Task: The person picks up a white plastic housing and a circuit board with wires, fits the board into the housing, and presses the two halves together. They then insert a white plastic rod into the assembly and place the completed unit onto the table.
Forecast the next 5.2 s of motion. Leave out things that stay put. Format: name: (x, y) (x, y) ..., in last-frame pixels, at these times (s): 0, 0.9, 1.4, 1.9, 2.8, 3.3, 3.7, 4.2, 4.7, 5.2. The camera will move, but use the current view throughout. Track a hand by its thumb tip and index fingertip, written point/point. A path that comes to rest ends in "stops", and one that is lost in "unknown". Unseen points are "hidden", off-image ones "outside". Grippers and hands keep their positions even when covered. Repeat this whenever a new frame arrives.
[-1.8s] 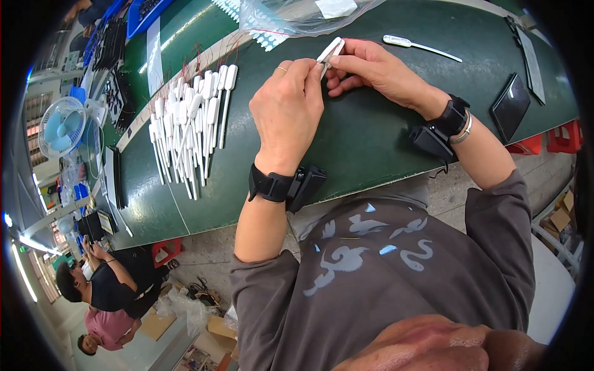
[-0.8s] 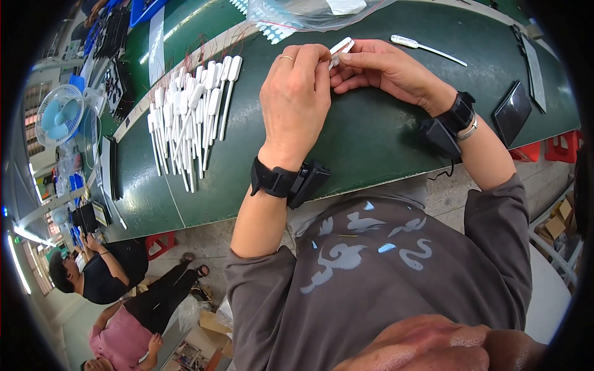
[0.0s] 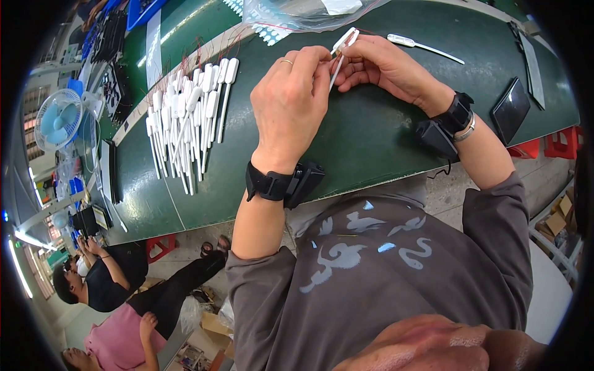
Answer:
white housing half with hole: (339, 44) (330, 41) (338, 36) (343, 28) (336, 29) (335, 28) (335, 26) (337, 21) (345, 32) (336, 33)
white hollow housing half: (341, 60) (334, 50) (332, 45) (340, 41) (336, 38) (333, 37) (332, 35) (331, 29) (344, 41) (338, 44)
left hand: (319, 67)/(326, 52) (310, 68)/(309, 56) (306, 67)/(303, 56) (313, 60)/(316, 46) (324, 48)/(322, 41) (322, 48)/(318, 43) (321, 45)/(316, 41) (325, 44)/(319, 40) (333, 53)/(326, 45) (334, 52)/(330, 49)
right hand: (345, 49)/(332, 57) (340, 50)/(323, 52) (351, 38)/(333, 43) (355, 37)/(335, 40) (348, 38)/(329, 42) (346, 39)/(326, 41) (347, 37)/(326, 38) (356, 26)/(333, 25) (358, 35)/(346, 37) (352, 37)/(337, 38)

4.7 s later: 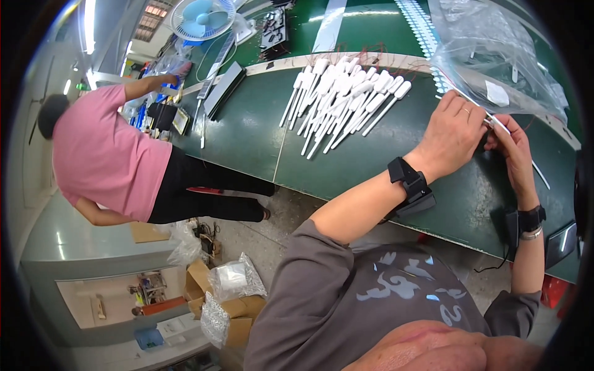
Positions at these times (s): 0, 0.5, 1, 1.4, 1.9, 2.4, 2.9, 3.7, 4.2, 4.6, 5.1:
white housing half with hole: (492, 118) (486, 114) (477, 112) stops
right hand: (497, 125)/(488, 120) (493, 123)/(482, 117) (490, 125)/(476, 115) (491, 124)/(477, 112) (489, 125)/(476, 110) (487, 127)/(476, 111) (489, 128)/(478, 114) (491, 131)/(476, 117) (495, 131)/(481, 116) stops

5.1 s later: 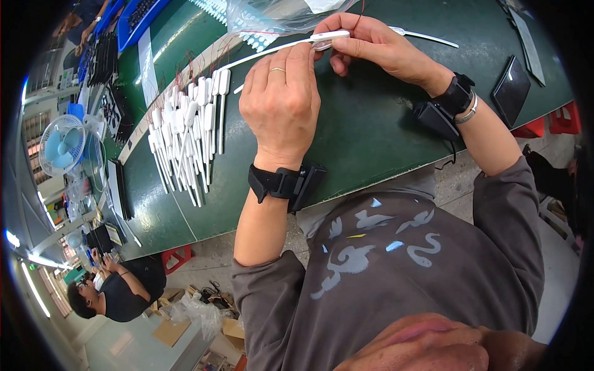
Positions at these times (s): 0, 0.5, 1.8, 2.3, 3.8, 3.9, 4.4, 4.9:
left hand: (306, 56)/(302, 47) (305, 50)/(301, 45) (293, 55)/(291, 42) (300, 63)/(299, 56) (305, 56)/(300, 50) (304, 56)/(299, 51) (308, 56)/(309, 50) (306, 59)/(305, 52)
right hand: (335, 41)/(317, 38) (331, 42)/(311, 39) (333, 45)/(314, 42) (333, 44)/(316, 42) (329, 44)/(316, 43) (329, 44)/(315, 44) (332, 41)/(323, 44) (329, 49)/(315, 50)

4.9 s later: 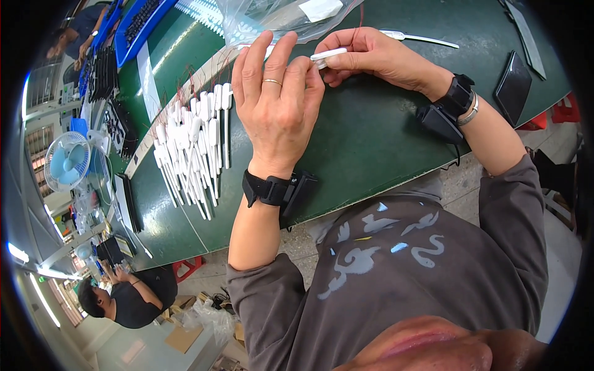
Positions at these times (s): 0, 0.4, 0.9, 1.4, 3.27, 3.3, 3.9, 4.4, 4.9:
white housing half with hole: (315, 58) (311, 54) (311, 53) (312, 50) (311, 56) (311, 55) (321, 54) (288, 62) (293, 71)
white hollow housing half: (319, 67) (319, 62) (321, 62) (318, 59) (319, 62) (318, 61) (323, 64) (324, 74) (349, 76)
small circuit board with red wires: (320, 63) (320, 58) (323, 58) (323, 55) (324, 59) (323, 58) (326, 57) (316, 76) (306, 93)
left hand: (306, 70)/(304, 64) (304, 70)/(305, 62) (305, 72)/(307, 62) (306, 73)/(305, 64) (311, 72)/(307, 65) (310, 71)/(307, 65) (315, 78)/(313, 77) (274, 66)/(266, 64) (299, 81)/(286, 90)
right hand: (329, 59)/(314, 60) (329, 54)/(311, 55) (332, 53)/(313, 54) (336, 48)/(320, 46) (337, 53)/(316, 52) (338, 52)/(316, 52) (333, 47)/(317, 40) (334, 49)/(318, 47) (352, 52)/(347, 50)

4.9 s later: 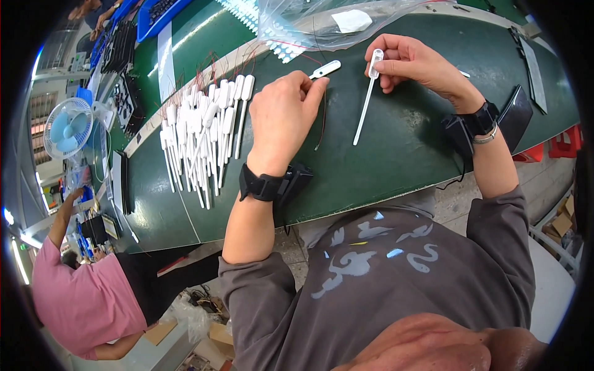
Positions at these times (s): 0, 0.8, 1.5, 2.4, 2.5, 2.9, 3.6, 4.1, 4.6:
white hollow housing half: (370, 88) (364, 102) (364, 102) (366, 96) (366, 96) (364, 96) (365, 94) (365, 93) (369, 86)
small circuit board with red wires: (325, 97) (342, 69) (354, 79) (376, 80) (375, 80) (374, 88) (375, 87) (374, 86) (379, 80)
left hand: (320, 85)/(306, 92) (337, 73)/(343, 74) (347, 88)/(340, 66) (358, 109)/(349, 101) (357, 108)/(348, 102) (355, 104)/(346, 102) (355, 102)/(346, 101) (354, 103)/(346, 102) (353, 98)/(344, 94)
right hand: (375, 66)/(369, 64) (371, 54)/(352, 44) (375, 64)/(362, 57) (382, 81)/(378, 75) (383, 82)/(378, 76) (385, 87)/(382, 82) (385, 87)/(385, 82) (385, 87)/(381, 81) (390, 84)/(378, 71)

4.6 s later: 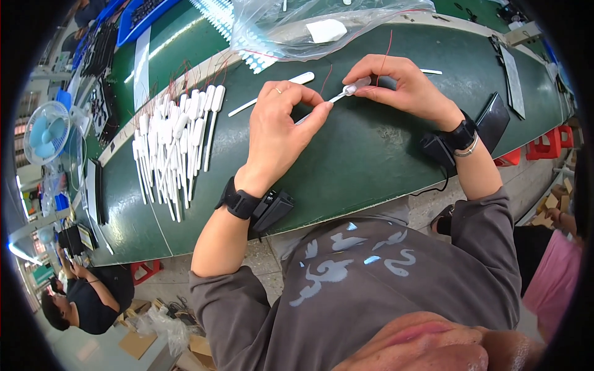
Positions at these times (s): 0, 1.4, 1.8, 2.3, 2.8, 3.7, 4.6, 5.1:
white hollow housing half: (339, 96) (341, 106) (336, 112) (341, 111) (349, 119) (334, 103) (332, 109) (325, 111)
small circuit board with red wires: (350, 90) (344, 105) (338, 103) (346, 105) (354, 113) (339, 98) (338, 104) (332, 101)
left hand: (323, 109)/(314, 105) (336, 115)/(331, 113) (337, 113)/(336, 106) (343, 121)/(336, 108) (346, 130)/(336, 122) (332, 104)/(334, 101) (330, 106)/(339, 100) (323, 102)/(335, 96)
right hand: (361, 94)/(350, 81) (352, 111)/(326, 78) (350, 111)/(329, 88) (353, 112)/(345, 101) (352, 126)/(353, 116) (352, 92)/(338, 88) (349, 94)/(343, 94) (352, 93)/(348, 91)

